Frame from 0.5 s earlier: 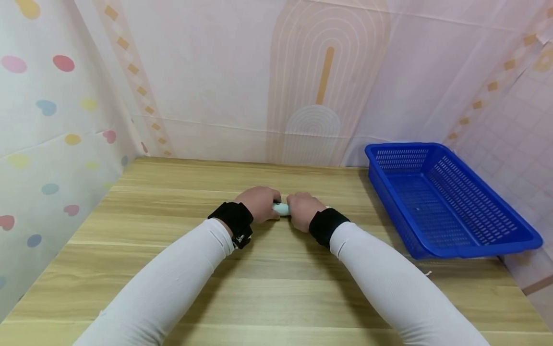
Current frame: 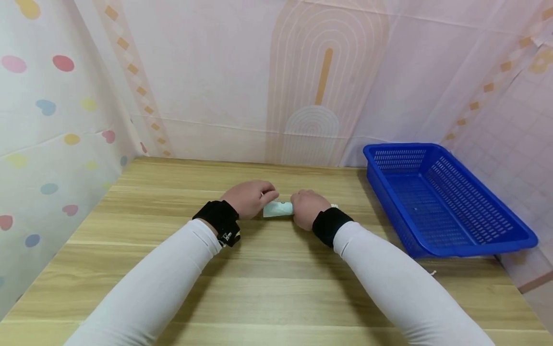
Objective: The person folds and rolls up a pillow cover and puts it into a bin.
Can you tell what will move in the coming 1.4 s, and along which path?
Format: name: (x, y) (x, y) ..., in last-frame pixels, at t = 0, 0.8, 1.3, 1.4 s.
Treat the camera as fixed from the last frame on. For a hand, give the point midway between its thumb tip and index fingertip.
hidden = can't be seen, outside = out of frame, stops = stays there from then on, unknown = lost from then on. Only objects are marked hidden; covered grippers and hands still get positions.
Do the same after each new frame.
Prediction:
rolled mint-green pillow cover: (289, 209) (295, 199) (313, 174) hidden
left hand: (265, 195) (245, 185) (242, 186) unknown
right hand: (285, 210) (288, 203) (300, 182) unknown

